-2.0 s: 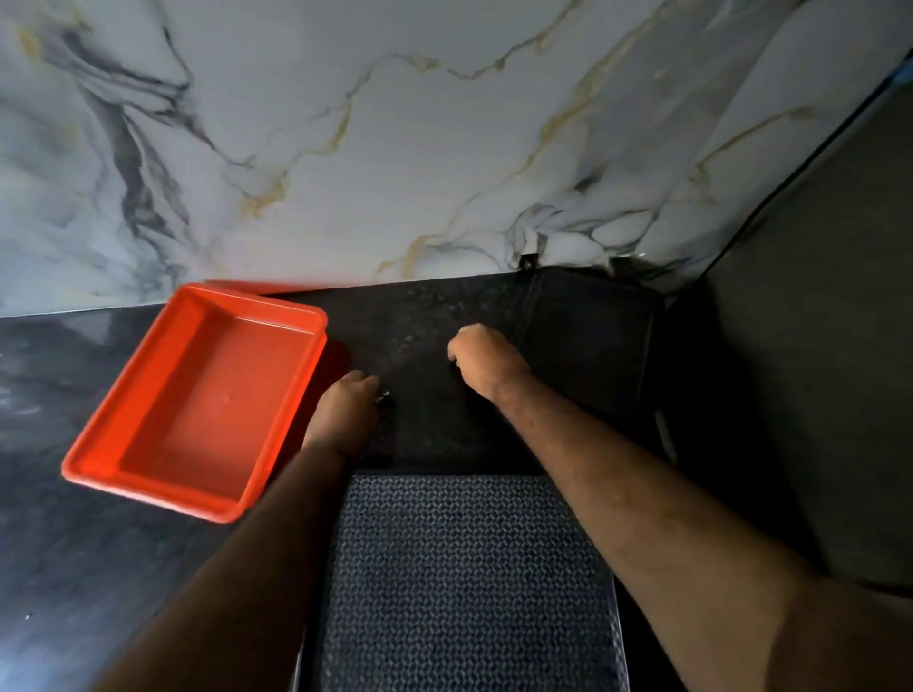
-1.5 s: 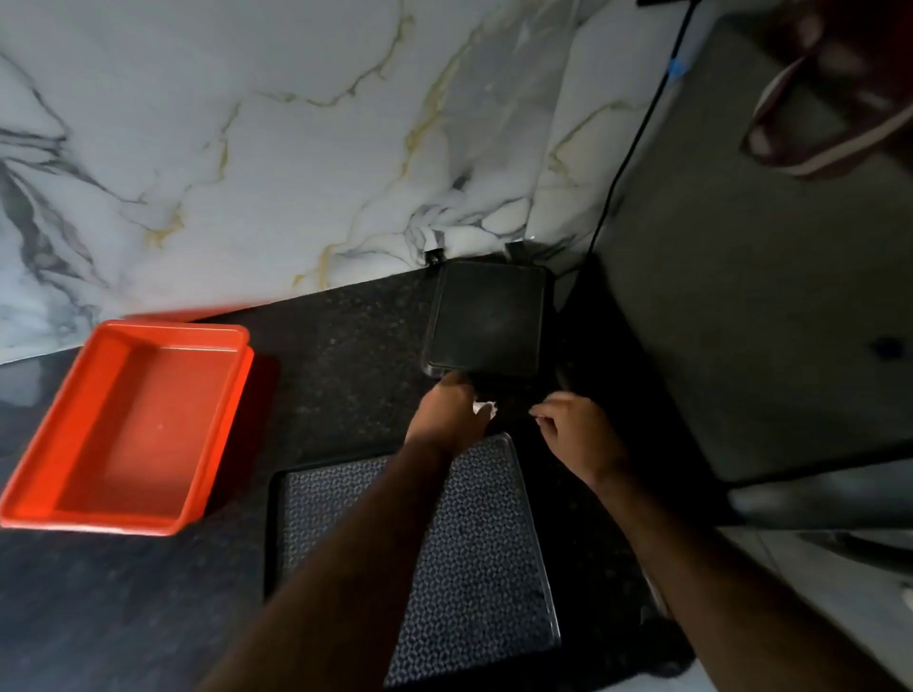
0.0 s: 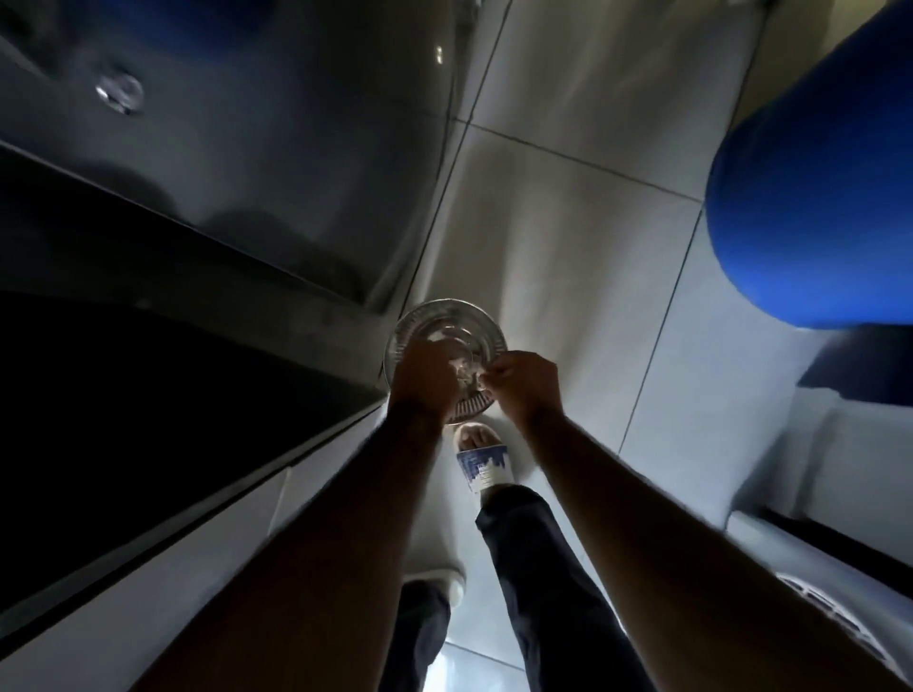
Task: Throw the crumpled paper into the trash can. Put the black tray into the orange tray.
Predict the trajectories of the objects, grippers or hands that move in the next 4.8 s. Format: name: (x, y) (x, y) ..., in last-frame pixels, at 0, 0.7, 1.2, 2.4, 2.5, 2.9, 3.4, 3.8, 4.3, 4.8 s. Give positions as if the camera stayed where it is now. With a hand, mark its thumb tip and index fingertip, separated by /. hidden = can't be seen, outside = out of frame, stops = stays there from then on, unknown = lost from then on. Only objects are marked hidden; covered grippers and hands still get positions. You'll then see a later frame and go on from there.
left hand: (449, 367)/(454, 350) (410, 371)/(326, 279) unknown
right hand: (481, 381)/(482, 379) (442, 396)/(479, 255) unknown

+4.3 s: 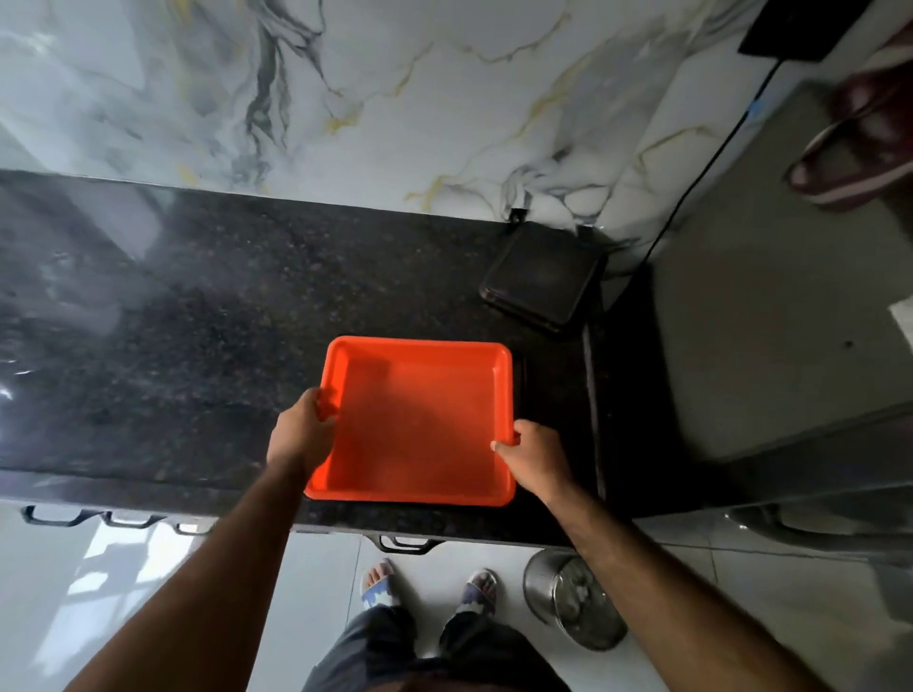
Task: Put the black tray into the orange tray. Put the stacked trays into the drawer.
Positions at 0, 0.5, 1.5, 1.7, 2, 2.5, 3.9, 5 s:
small black tray: (542, 275) (542, 275) (543, 275) (545, 224) (509, 263) (407, 413) (421, 427) (421, 427)
wire basket drawer: (407, 541) (407, 541) (407, 541) (407, 541) (407, 541) (407, 541) (407, 541) (406, 582)
left hand: (333, 421)/(329, 401) (362, 382)/(338, 367) (519, 298)/(516, 298) (510, 269)/(497, 264) (440, 269)/(441, 266) (330, 402)/(324, 397) (361, 562)/(310, 516) outside/(340, 678)
right hand: (494, 445)/(505, 448) (513, 403)/(532, 403) (581, 214)/(593, 247) (622, 180)/(595, 217) (578, 228)/(576, 219) (470, 413)/(479, 415) (498, 592)/(546, 528) outside/(529, 631)

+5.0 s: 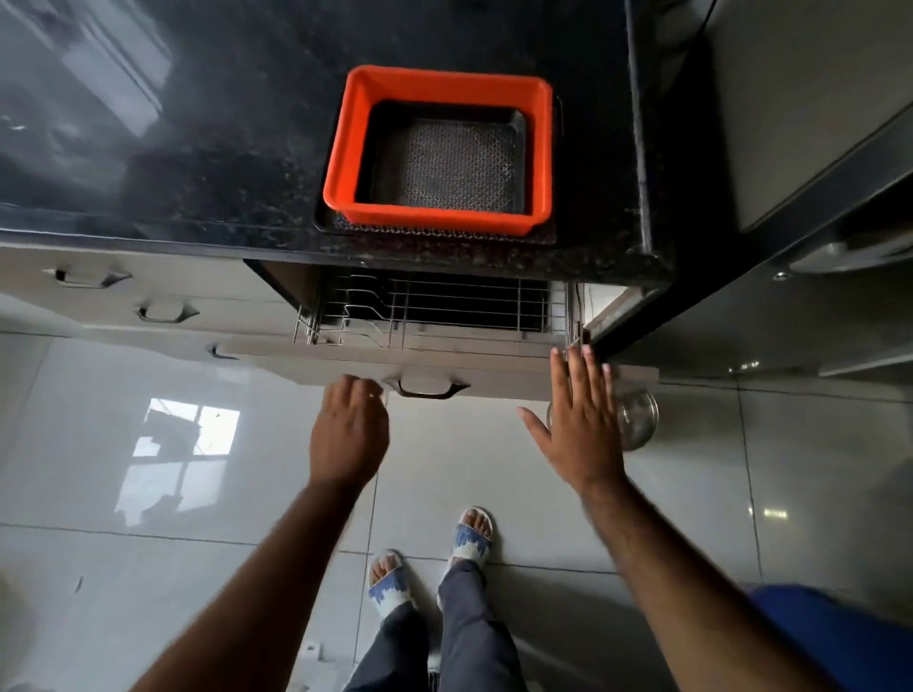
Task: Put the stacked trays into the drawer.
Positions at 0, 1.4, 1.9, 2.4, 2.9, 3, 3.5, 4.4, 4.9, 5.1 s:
orange plastic tray: (442, 150) (442, 150) (452, 134) (454, 323) (453, 384) (458, 371) (469, 364) (467, 357) stops
small black tray: (445, 160) (445, 160) (453, 144) (456, 328) (456, 388) (459, 375) (468, 361) stops
large black textured tray: (435, 233) (435, 233) (438, 226) (440, 429) (444, 470) (450, 452) (381, 365) (384, 354) stops
wire basket drawer: (435, 342) (438, 436) (438, 436) (438, 436) (438, 436) (438, 436) (438, 436) (438, 436) (433, 409) (433, 409)
left hand: (375, 401)/(374, 389) (310, 143)/(306, 162) (334, 145)/(333, 144) (302, 322)/(310, 313) (335, 389)/(337, 379) (343, 375)/(353, 366) (377, 358)/(375, 368) (369, 354)/(359, 364) (231, 457)/(202, 488) (239, 456)/(251, 470)
right hand: (523, 408)/(562, 354) (556, 167)/(567, 170) (573, 148)/(580, 138) (600, 337)/(613, 323) (570, 390)/(575, 383) (564, 378)/(570, 368) (552, 325)/(555, 370) (556, 340)/(578, 352) (636, 476)/(617, 477) (621, 471)/(593, 472)

